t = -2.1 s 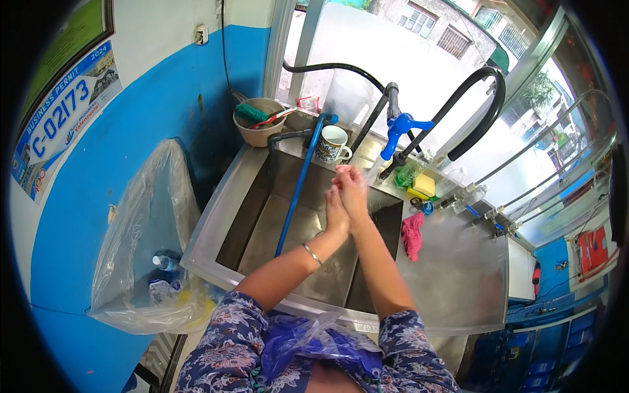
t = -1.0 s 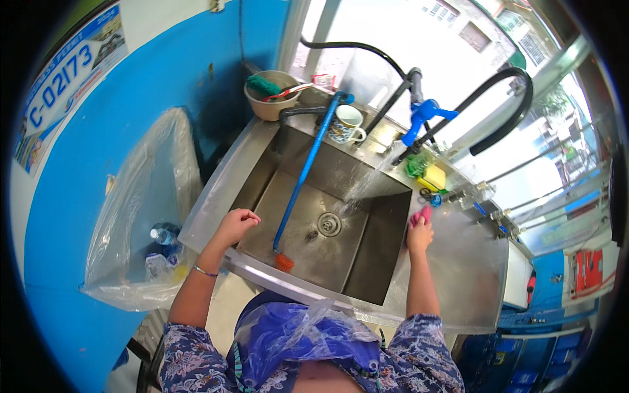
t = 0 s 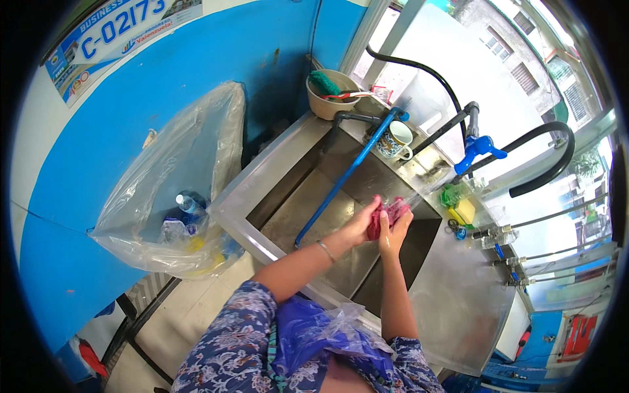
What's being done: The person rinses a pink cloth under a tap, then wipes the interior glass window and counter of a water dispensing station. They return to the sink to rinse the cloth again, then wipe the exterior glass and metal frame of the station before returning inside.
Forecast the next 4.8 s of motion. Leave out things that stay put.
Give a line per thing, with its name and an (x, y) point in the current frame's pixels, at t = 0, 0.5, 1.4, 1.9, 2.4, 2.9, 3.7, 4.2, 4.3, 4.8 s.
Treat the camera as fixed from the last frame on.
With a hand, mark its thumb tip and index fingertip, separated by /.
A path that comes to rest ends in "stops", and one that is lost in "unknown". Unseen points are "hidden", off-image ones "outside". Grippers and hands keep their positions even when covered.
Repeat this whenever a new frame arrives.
pink cloth: (385, 217) (360, 215) (232, 198) (315, 127) (289, 257) (428, 313) (368, 217) (394, 215) (394, 217) (377, 213)
left hand: (376, 196)/(389, 206) (360, 212)/(358, 217) (208, 202)/(206, 189) (205, 225)/(208, 214) (307, 210)/(315, 203) (366, 200)/(372, 201) (348, 218)/(358, 204) (377, 205)/(378, 195) (385, 195)/(383, 191) (391, 201)/(387, 199)
right hand: (388, 209)/(397, 202) (368, 206)/(369, 204) (238, 218)/(226, 207) (302, 147)/(306, 141) (297, 290)/(288, 272) (431, 331)/(436, 323) (361, 211)/(361, 207) (403, 196)/(393, 191) (408, 197)/(396, 191) (390, 207)/(397, 193)

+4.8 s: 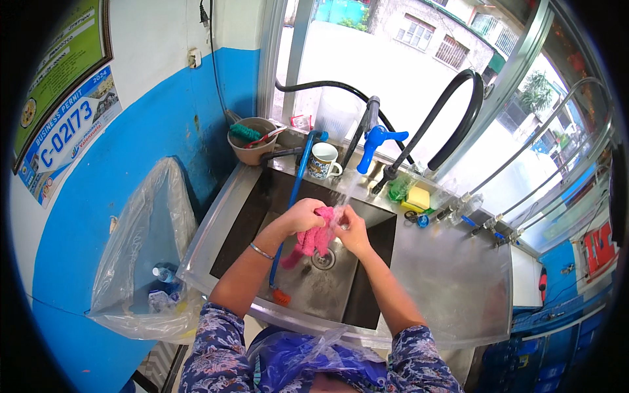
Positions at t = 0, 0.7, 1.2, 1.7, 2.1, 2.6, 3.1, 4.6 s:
pink cloth: (313, 235) (304, 230) (323, 244) (326, 233) (341, 209) (331, 218) (326, 225) (326, 230)
left hand: (328, 219)/(325, 219) (297, 208)/(287, 202) (329, 217)/(328, 212) (332, 214)/(329, 200) (332, 233)/(325, 213) (326, 226)/(330, 208) (330, 227)/(340, 230) (336, 237)/(337, 242)
right hand: (333, 224)/(335, 210) (340, 221)/(342, 225) (325, 225)/(327, 209) (320, 216)/(325, 205) (360, 191)/(352, 187) (322, 230)/(322, 210) (334, 209)/(331, 193) (322, 196)/(317, 187)

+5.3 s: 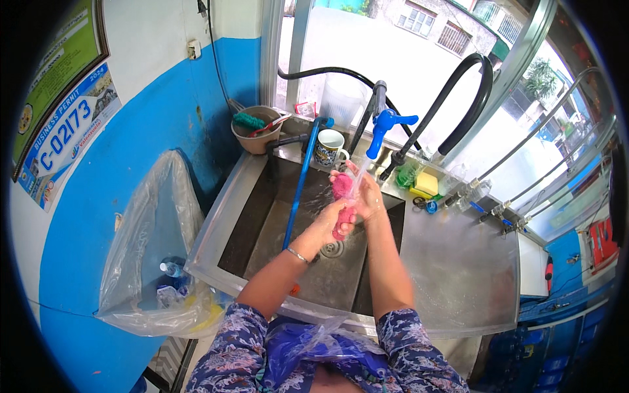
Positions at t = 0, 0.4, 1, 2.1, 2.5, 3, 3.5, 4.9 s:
pink cloth: (343, 201) (339, 210) (322, 230) (258, 249) (282, 249) (376, 286) (472, 352) (538, 327)
left hand: (351, 202)/(352, 211) (343, 214)/(349, 221) (331, 242)/(328, 247) (268, 260)/(260, 248) (287, 263)/(278, 253) (368, 304)/(370, 286) (467, 348)/(467, 344) (545, 328)/(543, 328)
right hand: (360, 167)/(342, 162) (340, 175)/(328, 159) (316, 208)/(314, 202) (393, 132)/(402, 114) (328, 222)/(334, 191) (375, 289)/(379, 273) (479, 355)/(487, 343) (534, 338)/(536, 333)

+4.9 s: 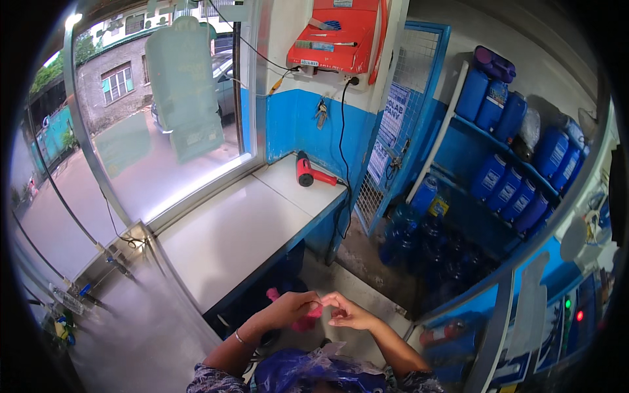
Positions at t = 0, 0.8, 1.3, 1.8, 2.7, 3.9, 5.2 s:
pink cloth: (303, 314) (322, 238) (297, 199) (269, 182) (256, 32) (204, 99) (151, 190)
left hand: (316, 305)/(317, 305) (296, 211)/(298, 213) (260, 171)/(261, 178) (234, 161)/(226, 153) (229, 257)/(228, 257) (237, 256)/(234, 254) (194, 288)/(179, 282)
right hand: (328, 324)/(325, 311) (346, 252)/(342, 249) (329, 192)/(321, 201) (271, 159)/(263, 161) (240, 36)/(246, 33) (193, 115)/(192, 111) (158, 193)/(157, 192)

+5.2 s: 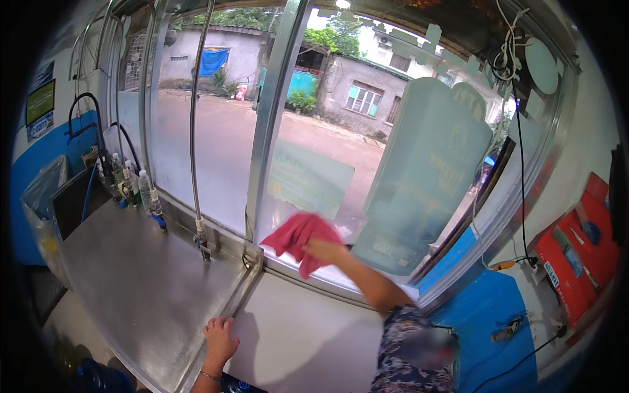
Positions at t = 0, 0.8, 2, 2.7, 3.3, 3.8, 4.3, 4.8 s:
pink cloth: (303, 239) (264, 201) (340, 280) (268, 234) (421, 264) (296, 185) (430, 297) (474, 172)
left hand: (237, 340)/(232, 323) (229, 336)/(234, 322) (224, 334)/(228, 318) (225, 335)/(229, 319) (226, 331)/(231, 317) stops
right hand: (305, 249)/(306, 246) (265, 200)/(264, 192) (339, 282)/(336, 276) (265, 237)/(263, 240) (389, 258)/(396, 249) (305, 197)/(309, 199) (409, 282)/(416, 277) (472, 169)/(476, 172)

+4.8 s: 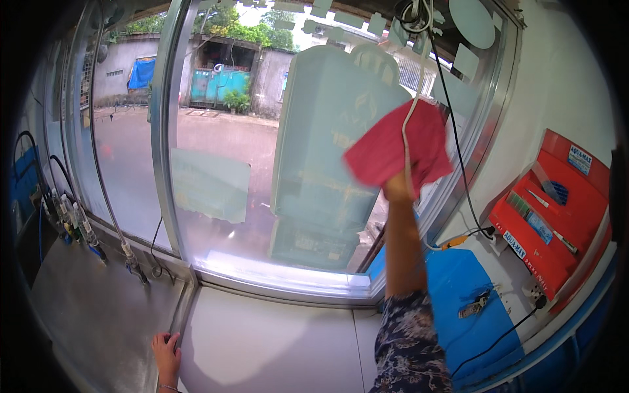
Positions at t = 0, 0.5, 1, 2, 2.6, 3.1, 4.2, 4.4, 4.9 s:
pink cloth: (401, 145) (443, 36) (218, 4) (251, 19) (178, 133) (176, 135) (182, 175) (197, 221) (267, 305)
thin black cord: (153, 254) (153, 254) (153, 254) (153, 254) (155, 255) (153, 202) (154, 239) stops
left hand: (179, 352)/(177, 337) (184, 354)/(183, 340) (185, 354)/(184, 338) (185, 351)/(186, 337) (171, 272)/(155, 261) (162, 218)/(161, 216) (189, 346)/(182, 327) (186, 350)/(181, 329) (181, 347)/(178, 327)
right hand: (398, 143)/(404, 145) (395, 13)/(403, 16) (198, 6)/outside (224, 29)/(244, 23) (164, 142)/(165, 114) (160, 144)/(160, 116) (167, 184)/(166, 161) (190, 237)/(186, 221) (278, 312)/(279, 308)

